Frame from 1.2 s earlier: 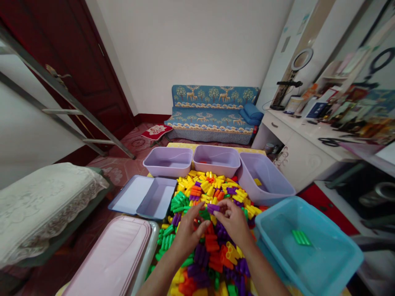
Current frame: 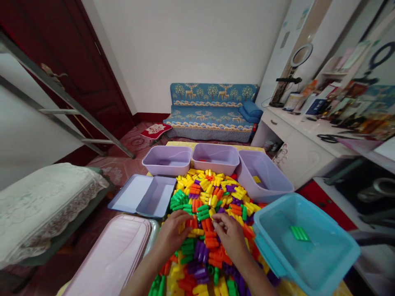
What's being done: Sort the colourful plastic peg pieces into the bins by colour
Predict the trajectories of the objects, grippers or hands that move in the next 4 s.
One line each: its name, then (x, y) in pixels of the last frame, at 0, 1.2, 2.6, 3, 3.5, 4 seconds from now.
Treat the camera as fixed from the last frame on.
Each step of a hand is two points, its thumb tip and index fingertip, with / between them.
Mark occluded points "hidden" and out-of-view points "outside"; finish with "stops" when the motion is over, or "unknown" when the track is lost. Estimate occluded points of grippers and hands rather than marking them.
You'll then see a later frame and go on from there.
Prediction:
left hand: (189, 225)/(194, 218) (161, 283)/(173, 248) (194, 262)/(195, 227) (202, 249)/(195, 215) (209, 222)/(206, 192) (203, 223)/(198, 196)
right hand: (215, 222)/(210, 220) outside/(178, 288) (235, 262)/(234, 231) (209, 249)/(209, 216) (221, 220)/(220, 193) (219, 219)/(231, 201)

